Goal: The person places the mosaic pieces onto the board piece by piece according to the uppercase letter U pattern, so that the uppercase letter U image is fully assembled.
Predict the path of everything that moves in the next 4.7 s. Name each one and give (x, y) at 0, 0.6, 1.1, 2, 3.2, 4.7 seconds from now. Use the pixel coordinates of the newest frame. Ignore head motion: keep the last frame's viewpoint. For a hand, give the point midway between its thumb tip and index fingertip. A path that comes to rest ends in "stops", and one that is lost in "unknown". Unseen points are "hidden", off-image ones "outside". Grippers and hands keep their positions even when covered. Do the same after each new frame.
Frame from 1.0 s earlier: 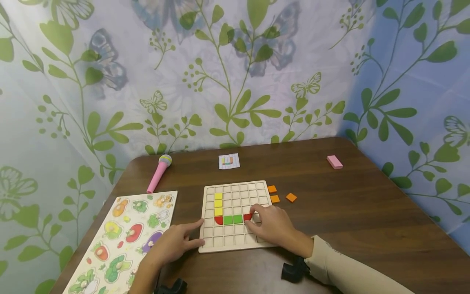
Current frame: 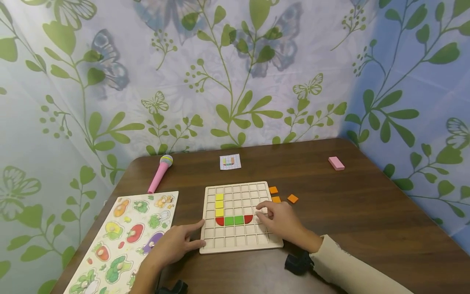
orange square tile: (292, 198) (292, 198) (292, 198) (292, 198) (290, 198) (274, 203)
right hand: (260, 213) (298, 201) (300, 201) (298, 202) (297, 202) (280, 206)

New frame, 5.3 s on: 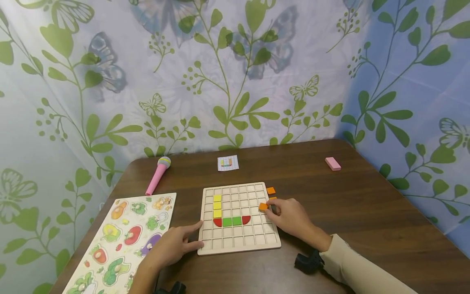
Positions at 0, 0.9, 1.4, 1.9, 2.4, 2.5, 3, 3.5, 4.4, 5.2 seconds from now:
orange square tile: (263, 207) (252, 211) (247, 211) stops
right hand: (269, 210) (257, 213) (253, 212) (250, 212) (252, 209) (253, 207) (269, 193) (275, 191) stops

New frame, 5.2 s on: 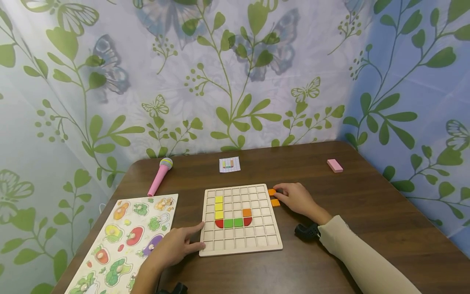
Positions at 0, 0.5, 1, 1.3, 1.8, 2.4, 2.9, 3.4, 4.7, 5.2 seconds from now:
orange square tile: (272, 192) (272, 191) (271, 190) (269, 190) (262, 194) (252, 198) (250, 200) (247, 198) (246, 205) (246, 205)
right hand: (277, 193) (277, 192) (276, 191) (274, 191) (266, 195) (257, 199) (255, 201) (252, 200) (252, 202) (271, 197)

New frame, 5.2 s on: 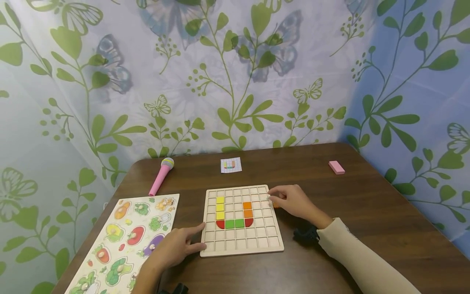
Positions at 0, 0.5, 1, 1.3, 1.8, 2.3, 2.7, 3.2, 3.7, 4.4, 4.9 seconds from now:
orange square tile: hidden (276, 204) (277, 204) (277, 204) (277, 204) (276, 204) (276, 202) (275, 197) (267, 197) (258, 199) (249, 196)
right hand: (272, 198) (284, 204) (282, 205) (282, 205) (282, 205) (282, 205) (282, 204) (281, 200) (273, 199) (263, 200) (255, 198)

